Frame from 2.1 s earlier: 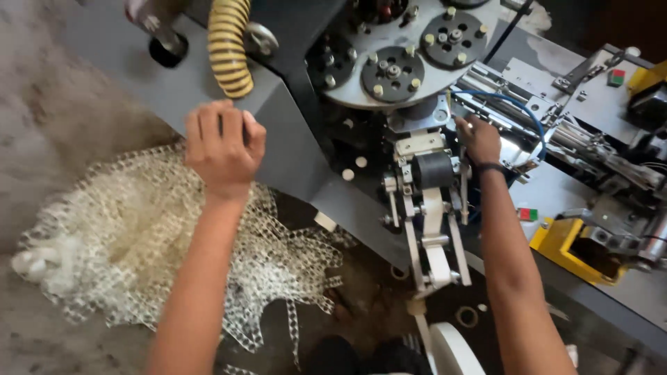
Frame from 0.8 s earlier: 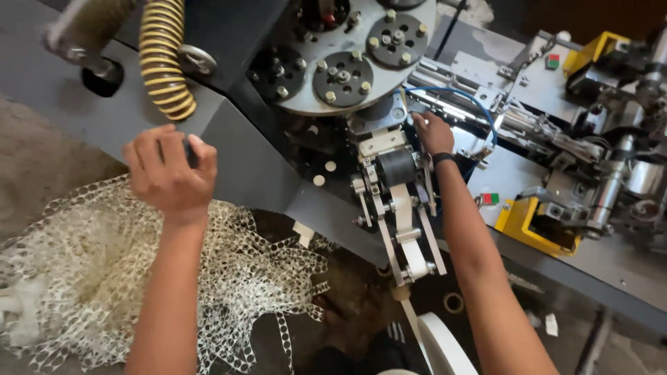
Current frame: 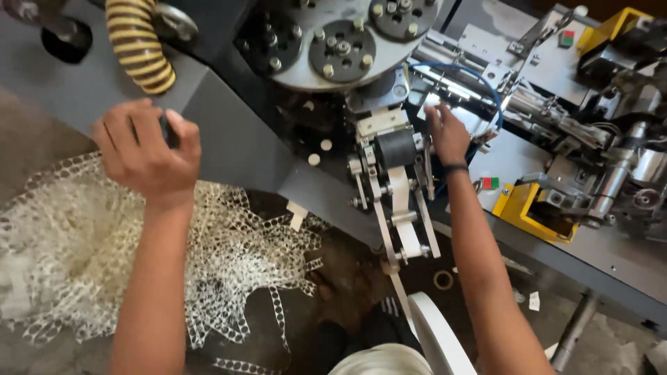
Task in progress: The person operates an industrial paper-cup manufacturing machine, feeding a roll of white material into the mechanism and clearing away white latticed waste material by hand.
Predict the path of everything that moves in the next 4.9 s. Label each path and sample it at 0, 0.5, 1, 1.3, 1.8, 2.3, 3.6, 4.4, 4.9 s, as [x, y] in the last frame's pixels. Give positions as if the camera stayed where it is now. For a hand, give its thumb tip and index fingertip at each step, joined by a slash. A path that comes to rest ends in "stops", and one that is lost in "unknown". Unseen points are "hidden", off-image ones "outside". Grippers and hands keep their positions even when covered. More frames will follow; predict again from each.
black crank handle: [169, 132] [168, 128] [170, 122] [171, 119] [174, 120] [178, 121] hidden hidden hidden
right hand: [428, 108]/[432, 110] [433, 98]/[435, 99] [428, 91]/[429, 97] [430, 98]/[432, 100] [425, 93]/[429, 98] [426, 89]/[432, 91] [546, 19]/[552, 9] [544, 22]/[546, 23] outside

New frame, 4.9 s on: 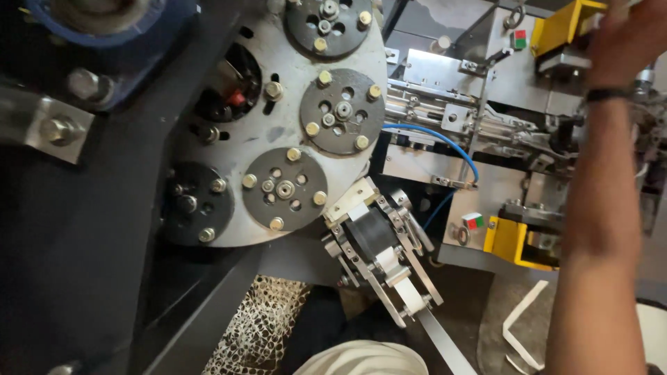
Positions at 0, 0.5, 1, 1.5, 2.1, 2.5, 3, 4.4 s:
yellow rubber band: hidden [497, 197] outside outside [447, 277] [445, 266] [441, 262] [432, 258]
right hand: [615, 4]/[630, 9] [505, 206]/[513, 201] outside outside [445, 279]/[441, 274] [445, 271]/[443, 272] [441, 264]/[440, 264] [427, 270]/[428, 266]

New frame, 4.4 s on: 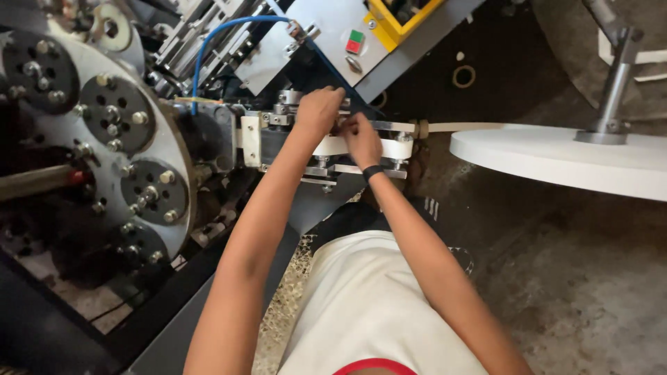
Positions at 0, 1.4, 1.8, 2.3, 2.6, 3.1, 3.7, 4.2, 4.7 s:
yellow rubber band: [345, 115] [347, 106] [346, 104] [344, 110] [347, 109] [349, 107] hidden hidden [327, 110]
left hand: [333, 107]/[335, 99] [351, 110]/[346, 101] [348, 109]/[342, 100] [333, 106]/[337, 93] [339, 105]/[342, 93] [342, 106]/[337, 100] [347, 115]/[345, 101] [332, 111]/[326, 100] [268, 95]/[262, 91]
right hand: [346, 128]/[347, 124] [352, 111]/[350, 110] [349, 109]/[348, 111] [351, 119]/[354, 120] [351, 115]/[351, 120] [353, 105]/[352, 110] [387, 102]/[382, 107] [358, 106]/[357, 113] [349, 96]/[347, 102]

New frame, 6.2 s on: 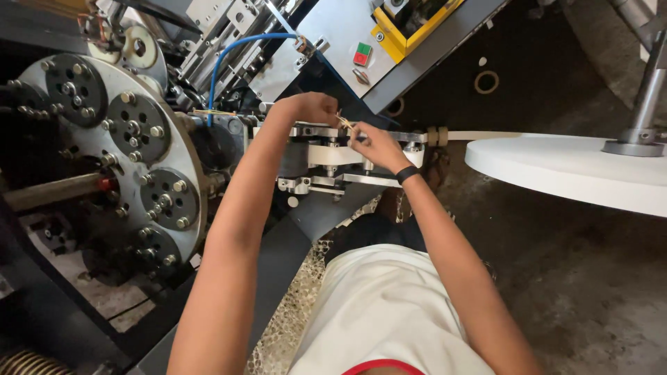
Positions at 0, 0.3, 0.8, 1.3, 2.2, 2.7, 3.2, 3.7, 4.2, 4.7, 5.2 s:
left hand: [336, 126]/[331, 119] [336, 130]/[330, 121] [334, 124]/[326, 113] [329, 119]/[329, 119] [342, 111]/[341, 113] [338, 108]/[335, 108] [336, 103]/[327, 100] [333, 105]/[324, 96] [329, 116]/[322, 108] [333, 126]/[326, 122] [333, 124]/[324, 116]
right hand: [350, 143]/[355, 138] [346, 140]/[347, 138] [348, 141]/[348, 139] [359, 133]/[348, 118] [355, 153]/[356, 116] [356, 138]/[358, 132] [348, 131]/[363, 123] [346, 150]/[355, 129] [350, 146]/[350, 140] [339, 129]/[341, 123] [334, 125]/[335, 119]

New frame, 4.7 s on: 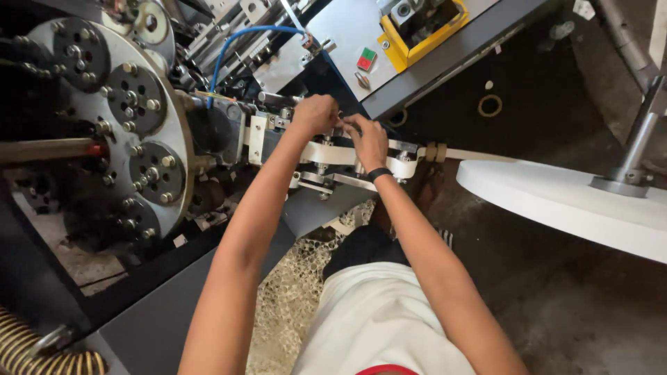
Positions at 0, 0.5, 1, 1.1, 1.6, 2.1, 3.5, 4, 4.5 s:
black crank handle: hidden hidden hidden hidden hidden outside outside outside [155, 371]
yellow rubber band: [340, 119] [339, 116] [325, 125] [322, 127] hidden hidden hidden hidden hidden
left hand: [338, 123]/[332, 118] [338, 122]/[330, 113] [341, 130]/[330, 114] [333, 164]/[323, 153] [164, 356]/[163, 361] outside outside unknown
right hand: [344, 126]/[346, 120] [339, 122]/[341, 116] [338, 131]/[335, 113] [327, 124]/[323, 108] [243, 118]/[243, 113] [255, 121]/[250, 116] [235, 118]/[235, 112] stops

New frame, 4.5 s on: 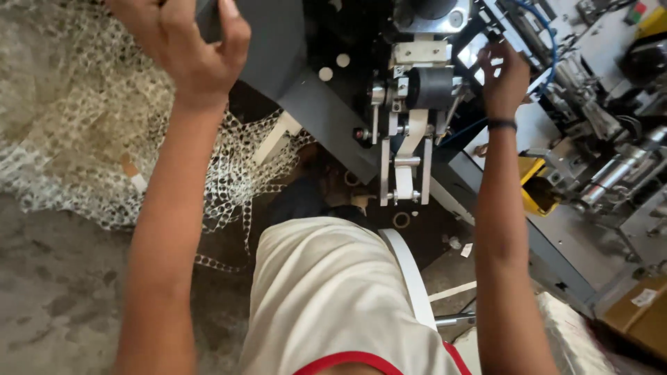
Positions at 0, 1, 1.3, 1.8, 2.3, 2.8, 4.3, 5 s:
large white paper roll: [410, 276] [410, 276] [410, 276] [410, 276] [410, 276] [410, 276] [410, 276] [396, 352]
left hand: [221, 5]/outside [231, 34]/[221, 12] [229, 32]/outside [128, 209]/[130, 207] [52, 201]/[51, 204] [300, 334]/[300, 324] outside/[367, 374] outside
right hand: [483, 53]/[488, 52] [326, 192]/[325, 186] [329, 195]/[328, 188] [201, 252]/[211, 243] [259, 310]/[264, 306] [271, 362]/[274, 358] outside outside

